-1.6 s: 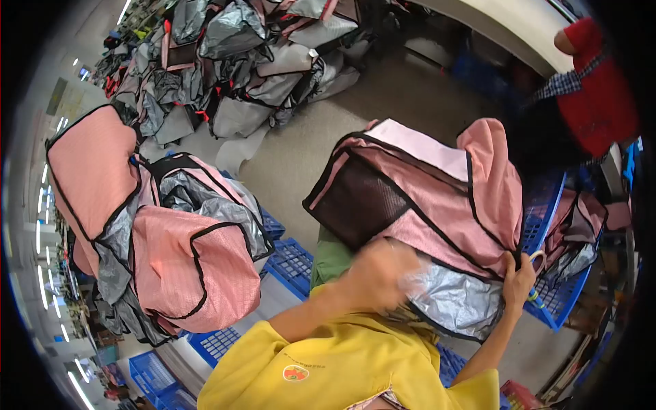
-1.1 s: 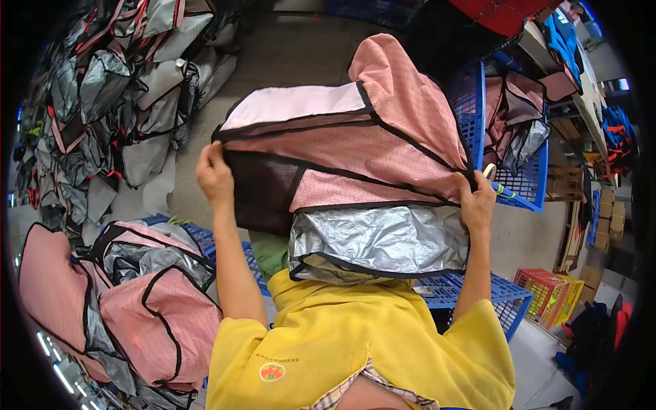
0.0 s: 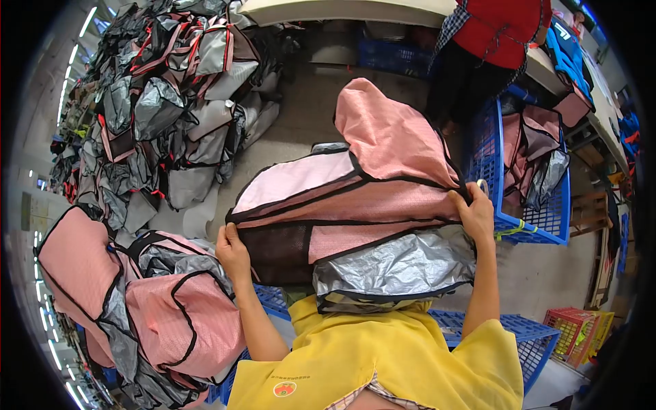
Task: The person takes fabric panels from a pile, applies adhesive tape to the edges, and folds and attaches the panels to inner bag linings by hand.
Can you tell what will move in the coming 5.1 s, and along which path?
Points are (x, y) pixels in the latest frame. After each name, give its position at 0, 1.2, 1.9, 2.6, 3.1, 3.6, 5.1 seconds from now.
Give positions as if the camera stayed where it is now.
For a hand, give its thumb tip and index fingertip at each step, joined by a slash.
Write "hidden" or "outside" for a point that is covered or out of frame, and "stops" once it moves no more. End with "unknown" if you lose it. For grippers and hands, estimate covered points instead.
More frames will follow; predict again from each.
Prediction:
pink fabric bag with silver lining: (354, 205) (390, 198) (374, 196) (355, 192) (344, 188) (366, 205) (403, 205)
roll of adhesive tape: (482, 189) (487, 201) (484, 194) (414, 85) (431, 117) (428, 252) (417, 285)
left hand: (229, 222)/(234, 234) (237, 210)/(227, 204) (357, 233)/(355, 225) (357, 243)/(358, 232) (352, 243)/(352, 230) (324, 235)/(330, 225) (379, 250)/(398, 233)
right hand: (451, 193)/(462, 192) (447, 209)/(462, 208) (453, 206)/(462, 200) (382, 123)/(389, 92) (404, 154)/(404, 143) (393, 279)/(395, 268) (392, 319)/(393, 309)

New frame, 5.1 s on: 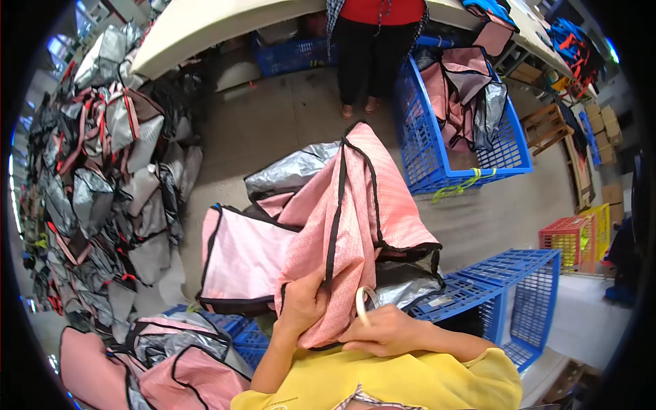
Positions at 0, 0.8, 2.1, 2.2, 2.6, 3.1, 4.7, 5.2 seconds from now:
pink fabric bag with silver lining: (323, 231) (312, 243) (279, 264) (288, 275) (293, 239) (294, 245) hidden (315, 237)
roll of adhesive tape: (367, 306) (378, 369) (368, 209) (369, 209) (395, 201) (405, 201) hidden (486, 225)
left hand: (318, 282)/(330, 260) (318, 278)/(322, 254) (321, 232)/(336, 214) (331, 222)/(345, 208) (359, 237)/(351, 199) (357, 233)/(349, 200) unknown
right hand: (352, 347)/(350, 337) (460, 378)/(463, 303) (348, 231)/(349, 233) (351, 229)/(352, 232) (370, 221)/(373, 219) (371, 218)/(376, 216) (420, 321)/(423, 329) (457, 236)/(465, 214)

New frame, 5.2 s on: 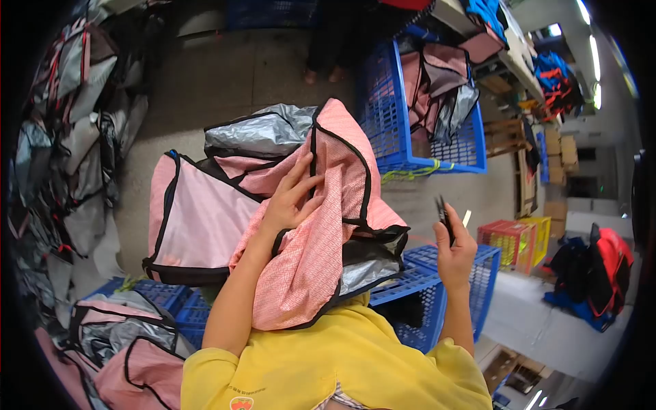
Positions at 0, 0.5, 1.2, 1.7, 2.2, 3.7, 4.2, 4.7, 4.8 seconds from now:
pink fabric bag with silver lining: (282, 210) (269, 212) (269, 216) (268, 215) hidden hidden (286, 218) (241, 224) (258, 217)
roll of adhesive tape: (466, 219) (422, 177) (419, 181) (426, 185) (433, 292) (408, 307) (400, 259) (365, 128) (370, 130)
small black thread snips: (445, 218) (373, 189) (367, 187) (373, 183) hidden hidden hidden hidden hidden
right hand: (437, 225)/(447, 206) (377, 200)/(380, 180) (382, 203)/(382, 188) (382, 201)/(389, 182) (437, 266)/(432, 270) (411, 286)/(407, 293) (445, 243)/(439, 243) (324, 137)/(344, 139) (329, 137)/(349, 142)

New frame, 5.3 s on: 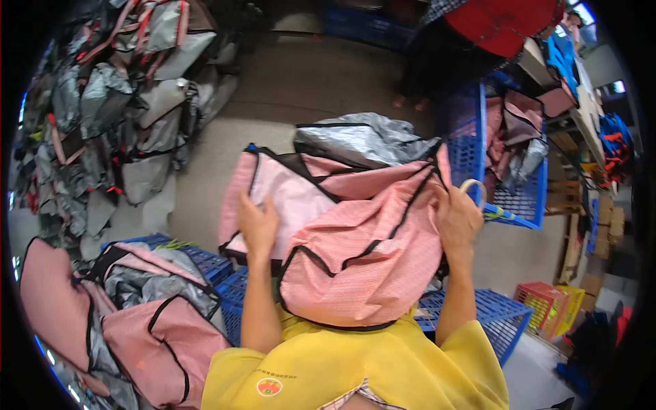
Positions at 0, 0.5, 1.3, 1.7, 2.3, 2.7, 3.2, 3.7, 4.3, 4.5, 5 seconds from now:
pink fabric bag with silver lining: (343, 215) (368, 178) (334, 185) (342, 170) (357, 179) (370, 183) (367, 185) (355, 184) (345, 181) (359, 182) (347, 182)
roll of adhesive tape: (472, 196) (539, 178) (463, 207) (463, 196) (459, 205) (516, 259) (550, 337) (526, 236) hidden hidden hidden
left hand: (266, 196)/(245, 189) (152, 198)/(164, 189) (295, 222)/(298, 209) (279, 183)/(277, 188) (298, 208)/(296, 214) (340, 245)/(326, 256) (339, 250)/(327, 261) (336, 262)/(330, 267) (315, 235)/(306, 224) (307, 227)/(305, 223) (283, 217)/(267, 205)
right hand: (441, 188)/(449, 199) (514, 166)/(511, 167) (434, 220)/(439, 217) (439, 196)/(440, 194) (437, 207)/(438, 202) (509, 279)/(536, 250) (553, 370)/(601, 313) (551, 225)/(556, 186) (462, 168)/(454, 182) (461, 174)/(451, 184) (453, 187)/(444, 186)

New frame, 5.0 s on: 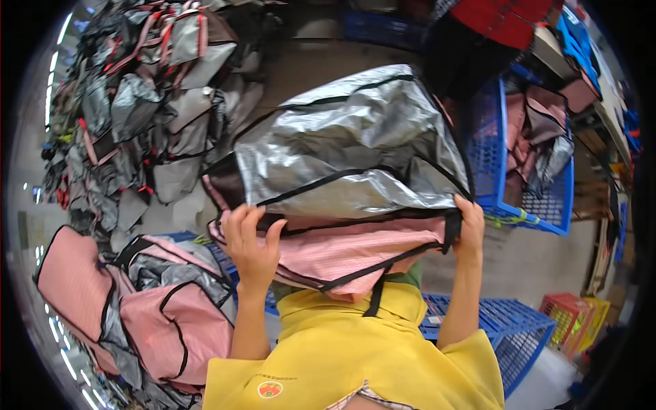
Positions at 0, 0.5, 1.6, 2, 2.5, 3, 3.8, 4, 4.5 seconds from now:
pink fabric bag with silver lining: (343, 190) (365, 193) (370, 197) (366, 193) (363, 191) (334, 215) (327, 210) (339, 204) (368, 205)
roll of adhesive tape: hidden hidden hidden hidden hidden hidden (419, 194) (439, 212) (448, 241)
left hand: (283, 222)/(267, 211) (276, 153)/(268, 156) (311, 156)/(313, 171) (310, 162)/(313, 176) (305, 177)/(305, 188) (365, 291)/(356, 289) (361, 290)/(358, 287) (362, 292)/(352, 291) (312, 238)/(310, 230)
right hand: (459, 194)/(450, 193) (459, 190)/(456, 202) (467, 208)/(448, 221) (466, 210)/(452, 224) (456, 213)/(450, 216) (485, 193)/(478, 184) (398, 211)/(378, 195) (408, 228)/(398, 222) (414, 251)/(407, 244)

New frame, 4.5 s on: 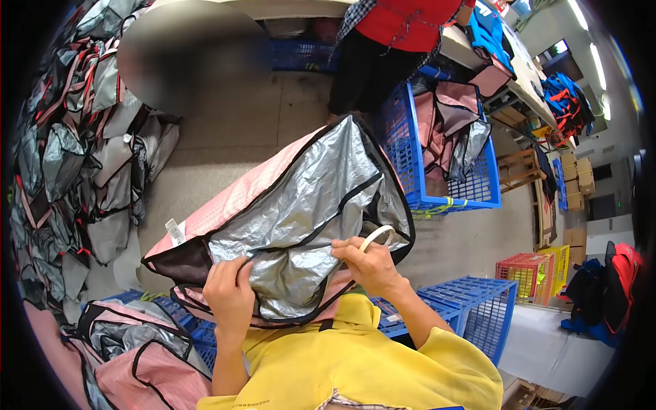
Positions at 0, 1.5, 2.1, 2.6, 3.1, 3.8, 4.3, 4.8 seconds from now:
pink fabric bag with silver lining: (292, 225) (260, 248) (232, 232) (294, 216) (306, 205) (384, 178) (388, 211) (392, 235)
roll of adhesive tape: (377, 240) (338, 172) (286, 243) (361, 237) (377, 229) hidden hidden hidden
left hand: (248, 268)/(244, 260) (194, 309)/(170, 306) (235, 275)/(218, 276) (221, 243)/(208, 231) (235, 234)/(221, 229) (339, 177)/(342, 193) (354, 226)/(347, 240) (368, 282)/(363, 277)
right hand: (347, 258)/(338, 253) (309, 203)/(318, 197) (258, 284)/(260, 256) (333, 262)/(342, 254) (351, 243)/(356, 238) (438, 212)/(440, 202) (445, 245)/(442, 251) (459, 258)/(447, 270)

